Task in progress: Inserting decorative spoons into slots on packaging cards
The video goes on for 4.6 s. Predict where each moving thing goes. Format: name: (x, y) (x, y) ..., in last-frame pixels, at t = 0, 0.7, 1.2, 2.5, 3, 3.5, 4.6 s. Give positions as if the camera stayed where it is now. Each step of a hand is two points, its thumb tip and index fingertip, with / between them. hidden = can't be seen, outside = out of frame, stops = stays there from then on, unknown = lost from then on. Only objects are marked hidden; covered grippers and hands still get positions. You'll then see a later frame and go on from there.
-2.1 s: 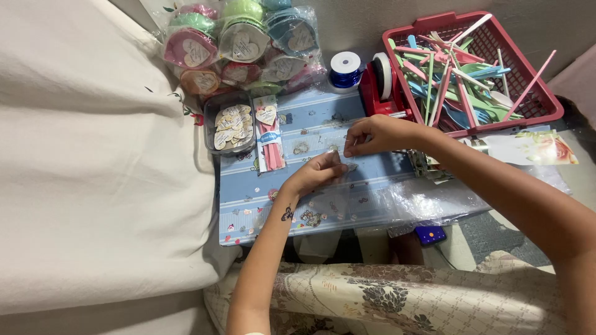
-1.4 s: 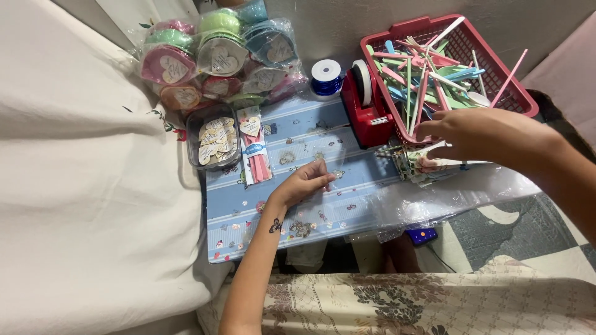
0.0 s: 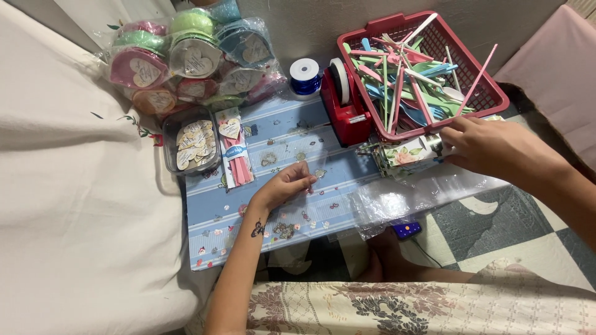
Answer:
clear plastic sleeve: (298, 201) (300, 200) (300, 201) (298, 203) (296, 210) (293, 212) (298, 220)
floral packaging card: (438, 146) (450, 149) (453, 143) (448, 139) (365, 115) (353, 128) (321, 147)
left hand: (314, 180)/(304, 183) (315, 180)/(302, 183) (314, 180)/(304, 183) (313, 180)/(303, 183) (316, 185)/(305, 185) (317, 187)/(306, 185) (322, 197)/(319, 192)
right hand: (449, 160)/(443, 138) (445, 172)/(431, 133) (510, 150)/(518, 113) (519, 115)/(516, 102) (443, 90)/(430, 62) (432, 97)/(422, 72) (404, 93)/(391, 80)

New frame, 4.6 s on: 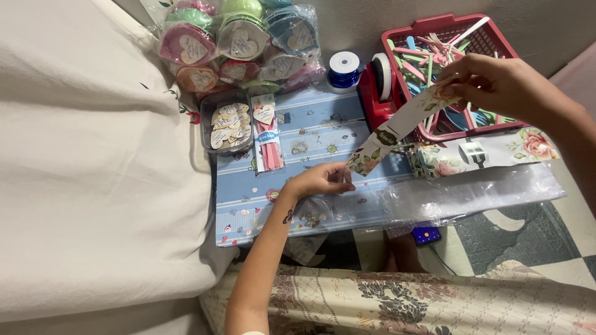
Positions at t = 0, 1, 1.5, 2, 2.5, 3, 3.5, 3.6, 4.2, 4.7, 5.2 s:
clear plastic sleeve: (326, 209) (332, 210) (337, 211) (334, 210) (331, 212) (330, 210) (330, 212) (329, 214) (324, 220) (362, 144) (344, 136)
floral packaging card: (402, 124) (375, 133) (359, 157) (359, 152) (350, 175) (340, 195) (332, 212) (330, 216) (321, 226) (358, 148) (336, 137)
left hand: (353, 189)/(350, 184) (355, 179)/(359, 166) (353, 184)/(361, 168) (356, 180)/(360, 164) (356, 178)/(357, 170) (357, 181)/(356, 173) (355, 179)/(356, 168) (352, 176)/(352, 168) (351, 178)/(352, 161) (333, 160)/(344, 145) (319, 136)/(332, 135)
right hand: (455, 92)/(442, 78) (380, 148)/(374, 126) (362, 165)/(359, 145) (368, 129)/(364, 118) (364, 136)/(357, 133) (369, 145)/(362, 142) (359, 160)/(359, 158) (356, 166)/(356, 162) (358, 181)/(355, 175) (422, 109)/(404, 100) (404, 140)/(399, 139)

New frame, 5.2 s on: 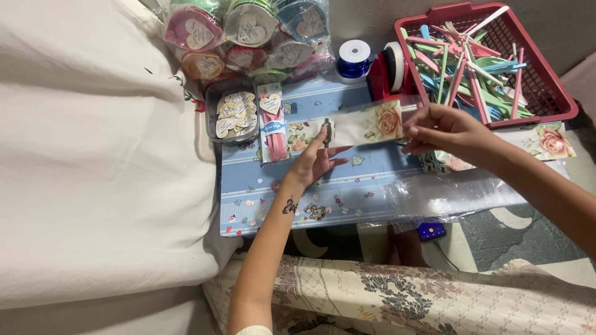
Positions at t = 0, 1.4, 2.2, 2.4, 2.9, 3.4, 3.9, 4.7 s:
clear plastic sleeve: (352, 128) (322, 145) (319, 153) (316, 157) (325, 137) (321, 142) (329, 142) (325, 149)
floral packaging card: (345, 129) (317, 141) (314, 151) (310, 154) (321, 134) (316, 138) (323, 139) (319, 147)
left hand: (327, 128)/(339, 128) (319, 129)/(322, 117) (288, 123)/(299, 111) (271, 118)/(284, 107) (318, 134)/(319, 136) (310, 126)/(319, 130) (295, 121)/(305, 123) (316, 172)/(326, 163)
right hand: (415, 135)/(409, 133) (366, 186)/(346, 187) (367, 189)/(344, 190) (366, 192)/(343, 193) (367, 178)/(347, 177) (365, 182)/(343, 181) (378, 174)/(358, 176) (388, 157)/(362, 155)

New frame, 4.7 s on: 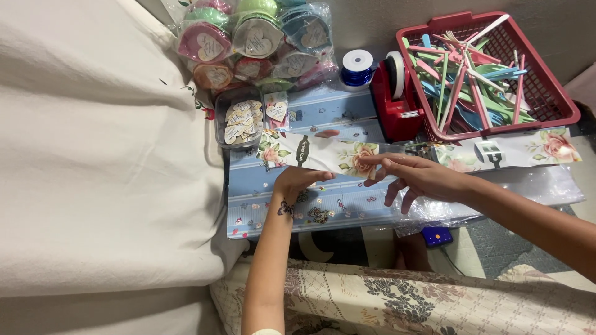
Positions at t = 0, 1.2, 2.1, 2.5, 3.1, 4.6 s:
clear plastic sleeve: (328, 155) (329, 149) (340, 158) (347, 162) stops
floral packaging card: (320, 154) (319, 149) (330, 157) (338, 160) stops
left hand: (319, 178)/(329, 169) (329, 142)/(326, 142) (335, 165)/(335, 150) (343, 172)/(344, 155) stops
right hand: (385, 162)/(361, 160) (398, 164)/(395, 165) (450, 100)/(447, 105) (490, 80)/(490, 80) (487, 109)/(489, 98) (548, 100)/(550, 87)

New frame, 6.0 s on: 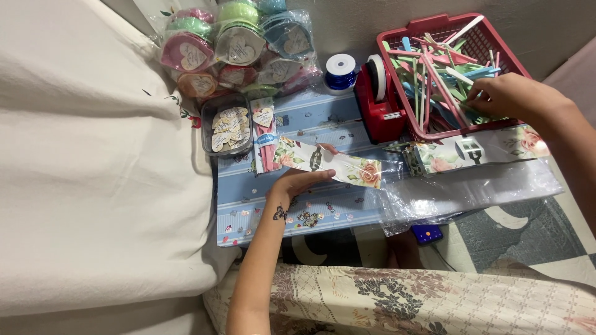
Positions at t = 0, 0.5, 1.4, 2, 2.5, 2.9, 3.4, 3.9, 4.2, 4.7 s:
clear plastic sleeve: (337, 164) (337, 164) (332, 159) (322, 151) (315, 147) (323, 153) (329, 162) (327, 162) (335, 156) (334, 153)
floral packaging card: (328, 163) (328, 163) (322, 158) (312, 152) (305, 149) (314, 154) (318, 161) (318, 159) (326, 154) (323, 151)
green plastic spoon: hidden hidden (479, 80) (421, 146) (451, 125) (389, 155) (365, 167) (359, 170) (360, 164) (356, 159)
left hand: (335, 173)/(334, 155) (333, 173)/(333, 155) (329, 170)/(328, 156) (315, 164)/(314, 149) (310, 161)/(305, 142) (320, 167)/(320, 146) (320, 174)/(322, 150) (320, 162)/(326, 139) (319, 155)/(325, 156) (315, 151)/(320, 148)
right hand: (472, 107)/(473, 102) (464, 106)/(477, 107) (481, 80)/(475, 79) (434, 145)/(429, 151) (475, 122)/(460, 124) (407, 156)/(396, 153) (391, 171)/(385, 152) (377, 176)/(366, 155) (379, 175)/(372, 155) (373, 163)/(368, 163)

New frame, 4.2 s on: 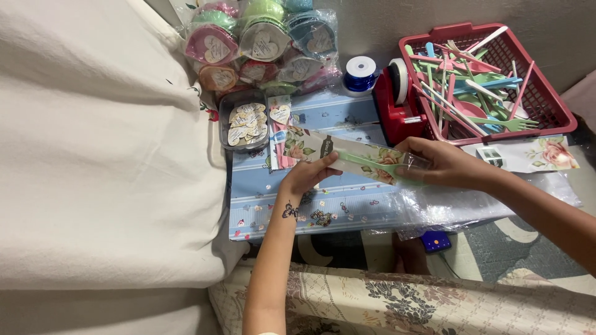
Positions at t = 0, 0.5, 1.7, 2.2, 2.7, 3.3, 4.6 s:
clear plastic sleeve: (354, 157) (353, 155) (365, 152) (366, 156) (376, 153) (376, 151) (379, 149)
floral packaging card: (345, 155) (342, 152) (355, 152) (355, 156) (366, 153) (366, 151) (370, 149)
green plastic spoon: (380, 167) (377, 161) (391, 158) (391, 162) (398, 159) (395, 157) (394, 156)
left hand: (337, 156)/(342, 157) (332, 152)/(337, 149) (336, 162)/(328, 166) (342, 166)/(339, 179) (329, 152)/(323, 153) (334, 152)/(339, 148) (332, 149)/(338, 148)
right hand: (399, 179)/(392, 159) (394, 167)/(389, 167) (413, 166)/(417, 165) (412, 167)/(414, 137) (413, 164)/(421, 127) (411, 166)/(404, 147) (409, 168)/(405, 148)

